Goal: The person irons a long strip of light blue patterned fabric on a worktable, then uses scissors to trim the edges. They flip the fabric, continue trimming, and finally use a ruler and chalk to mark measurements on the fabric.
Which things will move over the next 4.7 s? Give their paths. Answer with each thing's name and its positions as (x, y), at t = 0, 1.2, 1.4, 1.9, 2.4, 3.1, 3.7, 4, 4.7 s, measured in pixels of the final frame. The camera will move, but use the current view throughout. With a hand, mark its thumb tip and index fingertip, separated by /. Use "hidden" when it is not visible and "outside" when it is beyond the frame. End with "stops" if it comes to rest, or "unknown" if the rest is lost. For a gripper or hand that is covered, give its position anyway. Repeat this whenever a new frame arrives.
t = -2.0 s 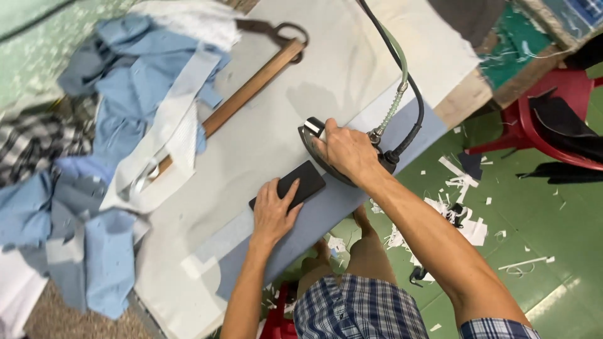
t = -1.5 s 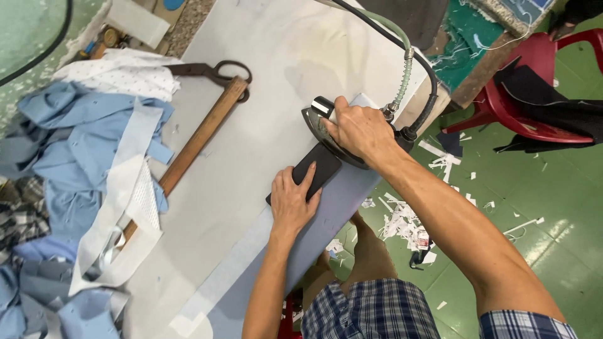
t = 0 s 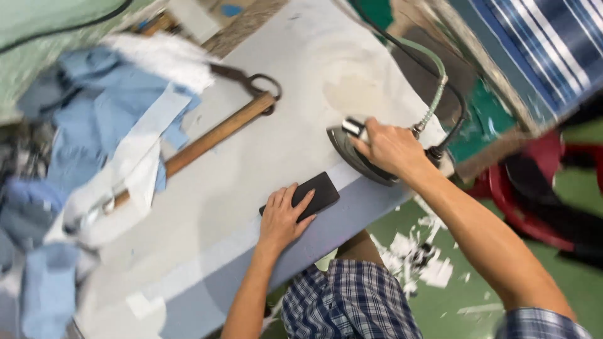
steam iron: (375, 153) (346, 166) (394, 125) (393, 108) (361, 91) stops
black rectangular pressing block: (303, 198) (259, 226) (350, 177) (306, 70) (296, 58) stops
large tailor's scissors: (243, 80) (243, 80) (243, 80) (243, 80) (243, 80) (238, 70) (262, 90) (390, 153) (436, 203)
left hand: (314, 216)/(314, 192) (266, 244)/(262, 211) (366, 191)/(366, 163) (330, 93)/(313, 73) (274, 179)/(243, 175) (271, 153)/(245, 152) (272, 153)/(247, 153) (277, 156)/(247, 154) (405, 195)/(390, 188)
right hand: (352, 142)/(372, 138) (319, 187)/(331, 169) (378, 117)/(394, 108) (380, 103)/(389, 87) (397, 89)/(366, 78) (261, 109)/(239, 80) (270, 111)/(273, 82) (416, 185)/(404, 161) (462, 218)/(453, 230)

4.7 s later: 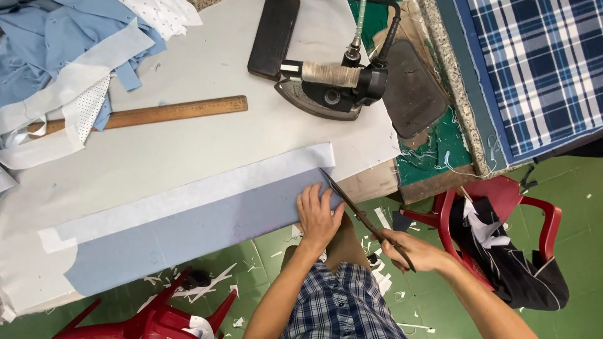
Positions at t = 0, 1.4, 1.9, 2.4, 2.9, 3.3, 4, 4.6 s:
large tailor's scissors: (363, 218) (340, 205) (355, 197) (246, 145) (159, 135) stops
light blue patterned fabric piece: (200, 219) (200, 219) (200, 219) (200, 219) (200, 219) (186, 220) (156, 236) (175, 243)
left hand: (343, 203)/(330, 192) (320, 169)/(322, 147) (325, 172)/(321, 146) (216, 191)/(203, 173) (67, 231)/(48, 222) (52, 233)/(40, 229) (66, 256)/(65, 257) (123, 307)/(165, 268)
right hand: (381, 239)/(373, 248) (340, 231)/(336, 236) (343, 231)/(349, 222) (264, 178)/(271, 151) (194, 149)/(179, 136) (147, 213)/(143, 193) (102, 240)/(118, 230) (150, 305)/(159, 297)

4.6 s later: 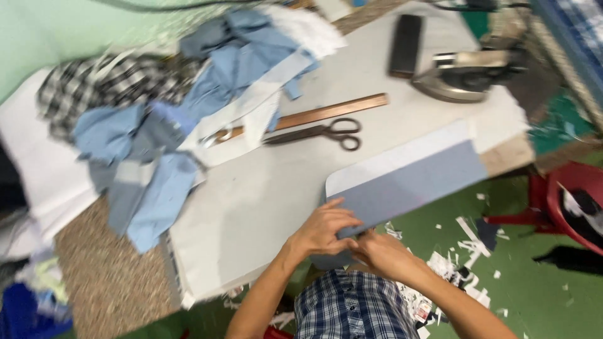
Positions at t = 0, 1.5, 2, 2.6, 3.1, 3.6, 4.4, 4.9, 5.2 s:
large tailor's scissors: (320, 132) (320, 132) (344, 129) (482, 201) (437, 193) (437, 191) (480, 71) (472, 70) (498, 130)
light blue patterned fabric piece: (400, 184) (327, 198) (323, 191) (338, 194) stops
left hand: (355, 247)/(362, 226) (282, 185)/(269, 171) (410, 167)/(382, 152) (401, 171)/(387, 150) (394, 168)/(379, 148) (394, 168)/(379, 148) (399, 162)/(385, 142) (562, 130)/(550, 120) (442, 171)/(436, 173)
right hand: (349, 262)/(357, 254) (398, 131)/(393, 123) (368, 142)/(358, 130) (497, 236)/(487, 227) (446, 219)/(429, 233) (435, 216)/(432, 229) (517, 75)/(502, 65) (508, 71)/(483, 51) (532, 128)/(517, 139)

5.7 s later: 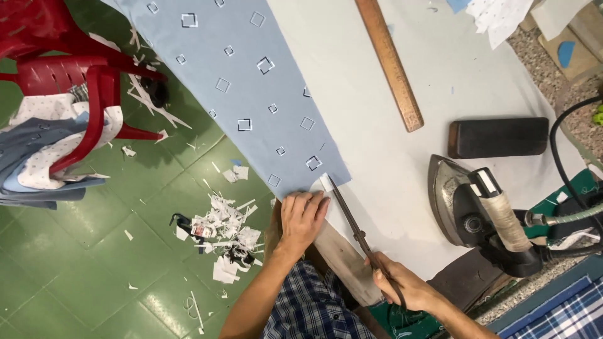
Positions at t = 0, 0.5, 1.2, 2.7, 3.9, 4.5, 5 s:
large tailor's scissors: (360, 236) (359, 234) (352, 279) (292, 263) (386, 259) (363, 235) (363, 233)
left hand: (329, 199)/(321, 193) (328, 197)/(321, 192) (324, 155)/(326, 148) (311, 166)/(315, 154) (329, 174)/(337, 152) (322, 170)/(325, 149) (321, 170)/(324, 148)
right hand: (375, 274)/(361, 269) (372, 267)/(361, 267) (354, 314)/(343, 299) (266, 277)/(265, 269) (401, 293)/(389, 279) (377, 271)/(363, 268) (376, 268)/(367, 266)

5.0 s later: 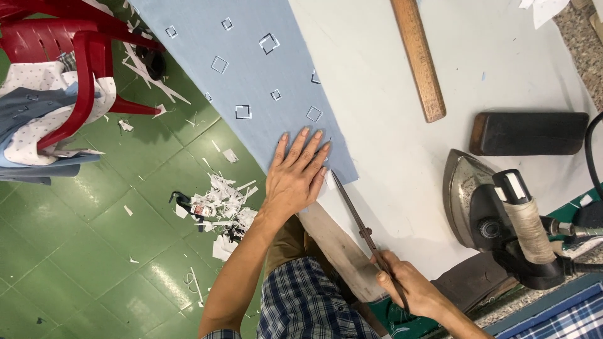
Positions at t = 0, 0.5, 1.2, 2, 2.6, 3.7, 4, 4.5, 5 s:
large tailor's scissors: (366, 234) (367, 236) (381, 296) (281, 261) (259, 214) (378, 173) (441, 52) stops
light blue patterned fabric piece: (254, 77) (254, 77) (254, 77) (254, 77) (254, 77) (240, 35) (234, 56) (239, 43) (259, 109)
left hand: (325, 167)/(329, 142) (325, 166)/(330, 143) (339, 237)/(350, 217) (313, 168)/(340, 154) (305, 165)/(334, 155) (306, 188)/(316, 181) (219, 150)/(226, 138) outside (167, 19)/outside
right hand: (379, 274)/(368, 267) (380, 276)/(367, 273) (379, 330)/(362, 331) (258, 287)/(255, 290) (221, 230)/(216, 219) (344, 196)/(370, 192) (403, 96)/(432, 72) (238, 167)/(272, 147) (264, 226)/(308, 220)

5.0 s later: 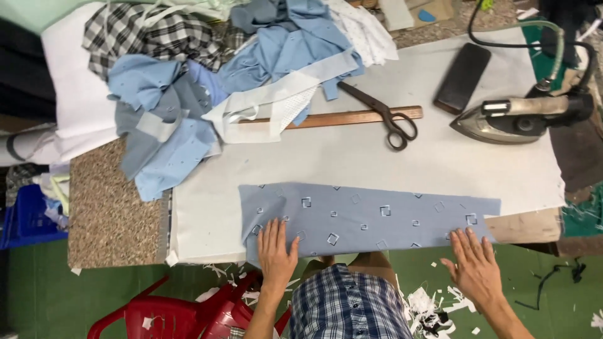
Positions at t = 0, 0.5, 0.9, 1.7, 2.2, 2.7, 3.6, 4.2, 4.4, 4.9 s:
steam iron: (514, 119) (514, 119) (514, 119) (514, 119) (514, 119) (514, 119) (514, 119) (507, 119) (503, 120) (482, 184)
large tailor's scissors: (384, 112) (384, 112) (384, 112) (384, 112) (395, 125) (488, 167) (487, 196) (377, 132) (382, 127) (372, 139)
light blue patterned fabric piece: (363, 221) (366, 216) (377, 217) (320, 223) (328, 225) stops
left hand: (298, 239)/(282, 221) (271, 236)/(248, 219) (299, 235)/(273, 218) (266, 236)/(246, 218) (372, 206)/(346, 194) (462, 214)/(425, 211) (500, 188)/(482, 177) (394, 134)/(384, 116) (398, 130)/(394, 114) (379, 221)/(359, 199)
right hand: (442, 263)/(453, 232) (437, 255)/(448, 226) (444, 251)/(456, 223) (422, 203)/(418, 186) (406, 155)/(403, 128) (520, 191)/(498, 186) (538, 215)/(510, 193) (535, 118)/(520, 99) (510, 123)/(505, 101) (486, 185)/(498, 173)

